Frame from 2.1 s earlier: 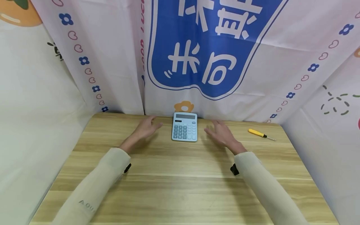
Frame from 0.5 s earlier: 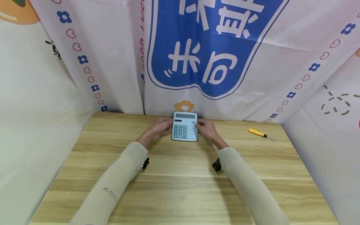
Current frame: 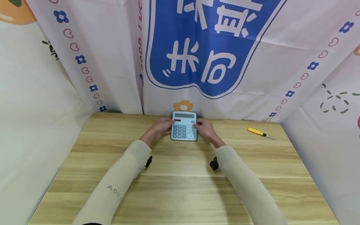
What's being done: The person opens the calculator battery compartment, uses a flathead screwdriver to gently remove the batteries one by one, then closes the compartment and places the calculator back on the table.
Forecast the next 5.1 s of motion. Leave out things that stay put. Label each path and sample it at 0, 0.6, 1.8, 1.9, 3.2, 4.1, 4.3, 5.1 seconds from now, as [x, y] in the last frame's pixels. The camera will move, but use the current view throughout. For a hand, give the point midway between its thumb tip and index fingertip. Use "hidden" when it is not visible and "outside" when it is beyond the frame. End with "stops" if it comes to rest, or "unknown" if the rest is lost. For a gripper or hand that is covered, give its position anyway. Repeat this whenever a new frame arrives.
light blue calculator: [184, 126] [184, 126] [184, 132] [184, 134] [185, 143] stops
left hand: [170, 122] [169, 124] [168, 132] [168, 134] [169, 144] [169, 145] [169, 144] [180, 151]
right hand: [189, 123] [189, 125] [190, 131] [190, 132] [192, 142] [192, 142] [193, 140] [192, 131]

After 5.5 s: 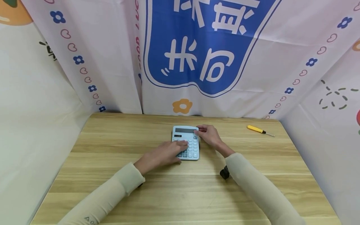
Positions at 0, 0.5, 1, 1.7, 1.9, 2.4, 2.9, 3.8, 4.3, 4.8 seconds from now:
light blue calculator: [186, 142] [185, 142] [186, 142] [186, 141] [186, 139] [186, 136] [187, 133] [192, 127] [187, 127] [186, 127]
left hand: [180, 154] [180, 153] [179, 153] [181, 150] [181, 147] [179, 141] [179, 138] [181, 130] [177, 127] [177, 127]
right hand: [191, 129] [188, 130] [188, 131] [190, 130] [190, 129] [192, 128] [194, 125] [195, 115] [194, 115] [195, 118]

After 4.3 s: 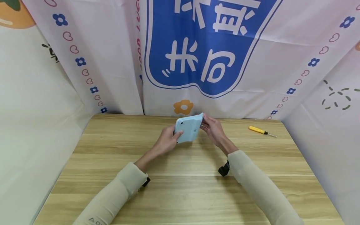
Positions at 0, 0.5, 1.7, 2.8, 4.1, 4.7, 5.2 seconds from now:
light blue calculator: [188, 128] [187, 128] [190, 135] [191, 141] [190, 148] stops
light blue battery cover: [196, 128] [198, 128] [197, 130] [194, 135] [190, 139] stops
left hand: [178, 128] [178, 128] [179, 133] [179, 144] [175, 151] stops
right hand: [195, 116] [196, 118] [192, 119] [184, 124] [178, 131] stops

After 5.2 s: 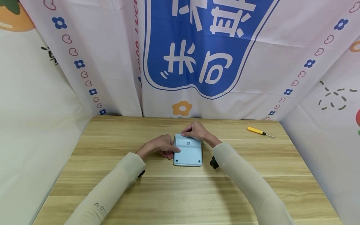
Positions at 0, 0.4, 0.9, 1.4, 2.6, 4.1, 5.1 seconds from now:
left hand: [172, 153] [171, 153] [171, 153] [171, 153] [176, 142] [179, 144] unknown
right hand: [177, 134] [177, 134] [177, 135] [177, 135] [179, 134] [181, 142] [181, 143]

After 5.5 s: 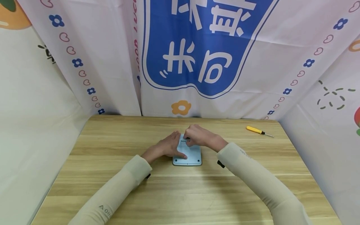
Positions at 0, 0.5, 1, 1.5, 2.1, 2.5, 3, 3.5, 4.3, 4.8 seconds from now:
light blue battery cover: [186, 139] [185, 138] [185, 137] [185, 138] [186, 137] [186, 136] [188, 134] [192, 128] [199, 124] [207, 120]
right hand: [184, 143] [184, 143] [183, 142] [184, 142] [181, 141] [181, 138] [182, 134] [187, 127] [195, 121] [203, 117]

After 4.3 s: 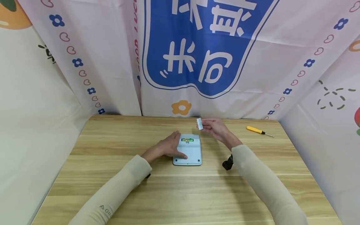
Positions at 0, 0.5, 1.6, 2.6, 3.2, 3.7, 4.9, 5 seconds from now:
light blue battery cover: [200, 124] [207, 120] [222, 117] [230, 119] [233, 119] [235, 118] [232, 125] [232, 125]
right hand: [196, 121] [204, 117] [219, 115] [225, 116] [227, 116] [230, 118] [228, 125] [228, 125]

